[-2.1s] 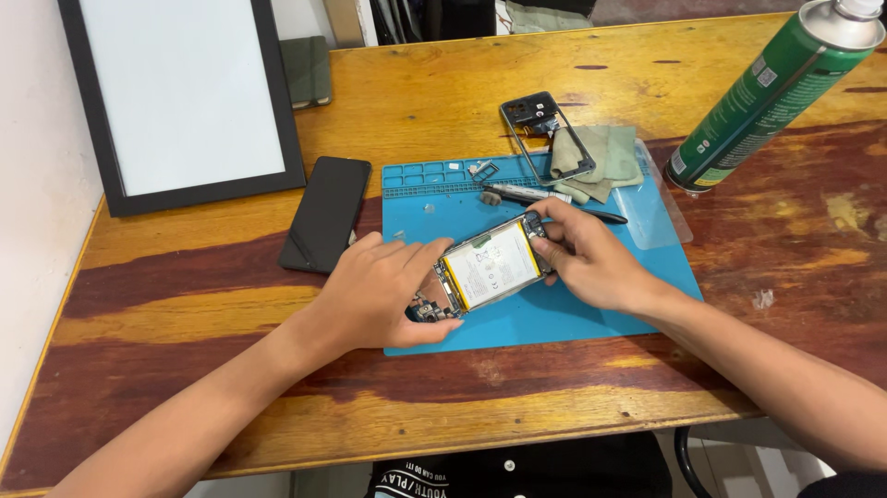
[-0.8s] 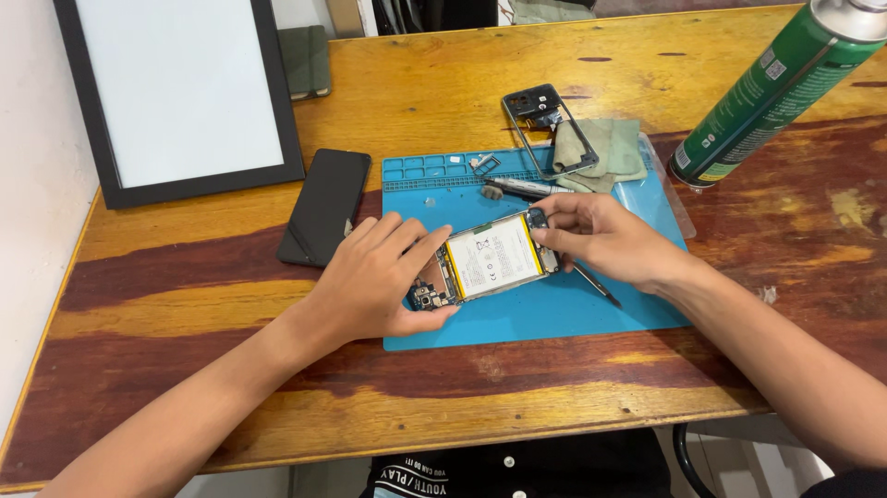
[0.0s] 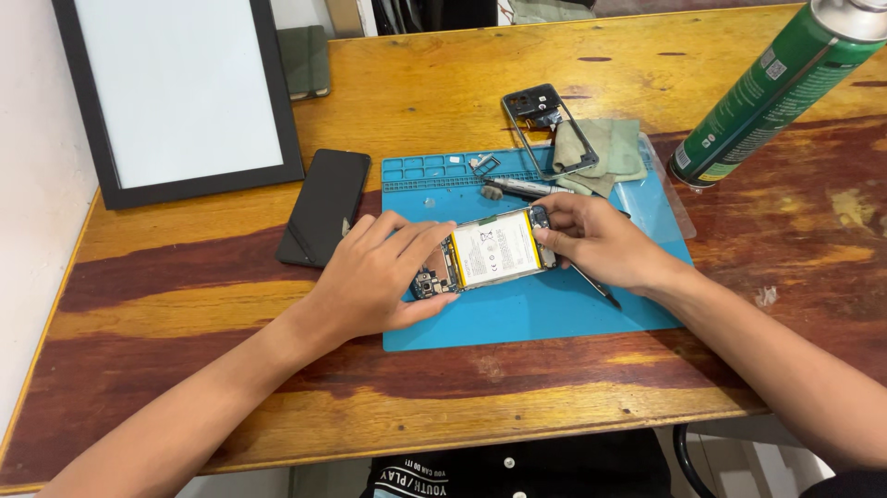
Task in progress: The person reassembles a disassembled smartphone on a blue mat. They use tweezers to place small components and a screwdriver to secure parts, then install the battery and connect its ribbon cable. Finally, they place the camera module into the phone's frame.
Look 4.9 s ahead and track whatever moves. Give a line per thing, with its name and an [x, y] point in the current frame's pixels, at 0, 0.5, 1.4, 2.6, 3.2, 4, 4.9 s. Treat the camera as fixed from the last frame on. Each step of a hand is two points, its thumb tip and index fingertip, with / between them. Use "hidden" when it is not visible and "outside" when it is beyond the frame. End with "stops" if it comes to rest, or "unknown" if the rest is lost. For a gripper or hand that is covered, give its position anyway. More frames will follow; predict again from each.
opened smartphone with exposed battery: [485, 252] [483, 250] [482, 251] [483, 250] [483, 251] [482, 249] [469, 275]
left hand: [450, 300]/[448, 227] [447, 298]/[441, 224] [449, 299]/[440, 223] [449, 300]/[438, 226] [451, 300]/[439, 223] [453, 302]/[481, 242] [478, 285]/[524, 288]
right hand: [533, 234]/[522, 222] [541, 239]/[522, 216] [545, 241]/[520, 208] [543, 241]/[520, 207] [541, 234]/[519, 202] [540, 242]/[516, 205] [531, 297]/[511, 229]

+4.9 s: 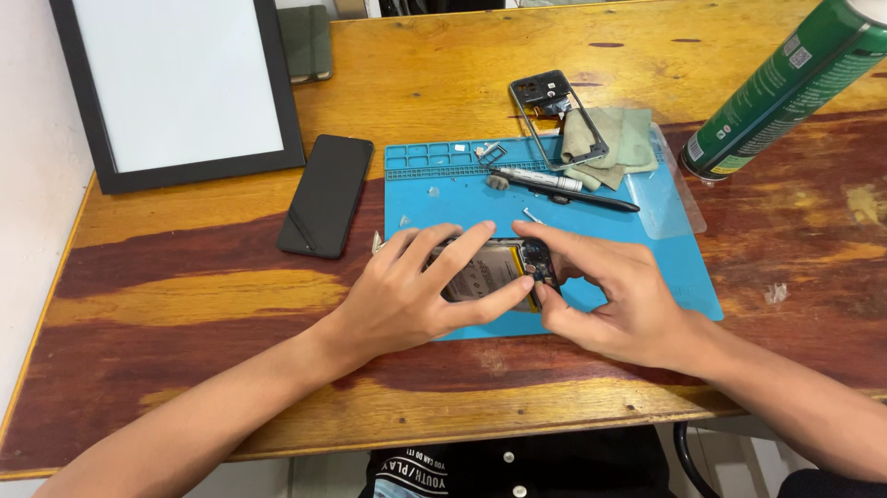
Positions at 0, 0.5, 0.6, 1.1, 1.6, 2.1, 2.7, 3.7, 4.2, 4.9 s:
left hand: [485, 281]/[533, 286] [481, 272]/[534, 275] [476, 267]/[531, 279] [479, 272]/[528, 284] [479, 271]/[528, 266] [478, 268]/[527, 269] [476, 265]/[527, 269] [474, 260]/[528, 263] stops
right hand: [540, 295]/[522, 224] [542, 288]/[524, 220] [542, 293]/[524, 222] [537, 299]/[520, 226] [538, 282]/[520, 217] [537, 276]/[521, 217] stops

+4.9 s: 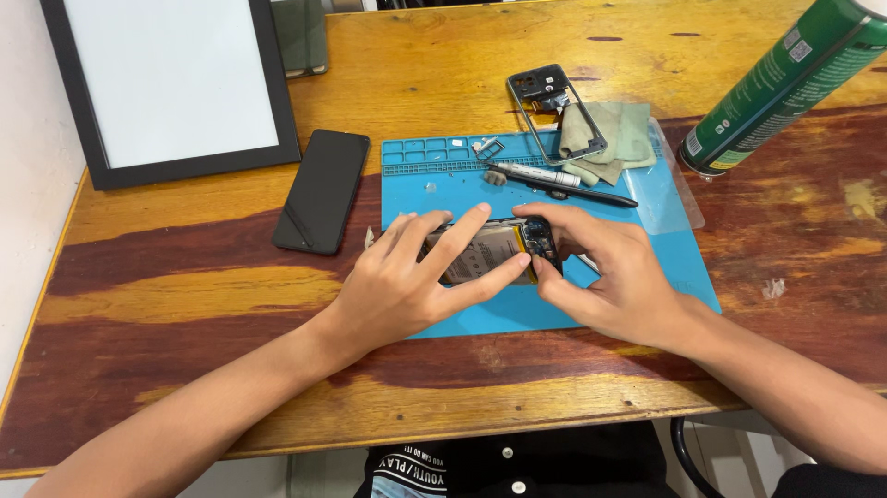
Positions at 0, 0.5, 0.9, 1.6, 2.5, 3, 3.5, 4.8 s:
opened smartphone with exposed battery: [477, 253] [479, 247] [496, 211] [493, 255] [499, 266] [498, 262] [492, 272] [492, 272]
pale green camera lens cover: hidden hidden hidden hidden hidden hidden [380, 239] [406, 247]
clear plastic sheet: [661, 178] [661, 178] [661, 178] [661, 178] [680, 181] [665, 166] [642, 183] [649, 158]
left hand: [468, 255]/[525, 257] [472, 271]/[509, 237] [456, 264]/[427, 168] [456, 300]/[445, 225] [466, 320]/[455, 236] [467, 308]/[451, 229] [411, 216]/[388, 187] [399, 267]/[426, 229]
right hand: [536, 266]/[521, 210] [539, 249]/[526, 205] [566, 198]/[550, 172] [566, 203]/[567, 233] [652, 159]/[657, 160] [646, 196]/[686, 173] [639, 204]/[678, 161] [638, 205]/[686, 140]

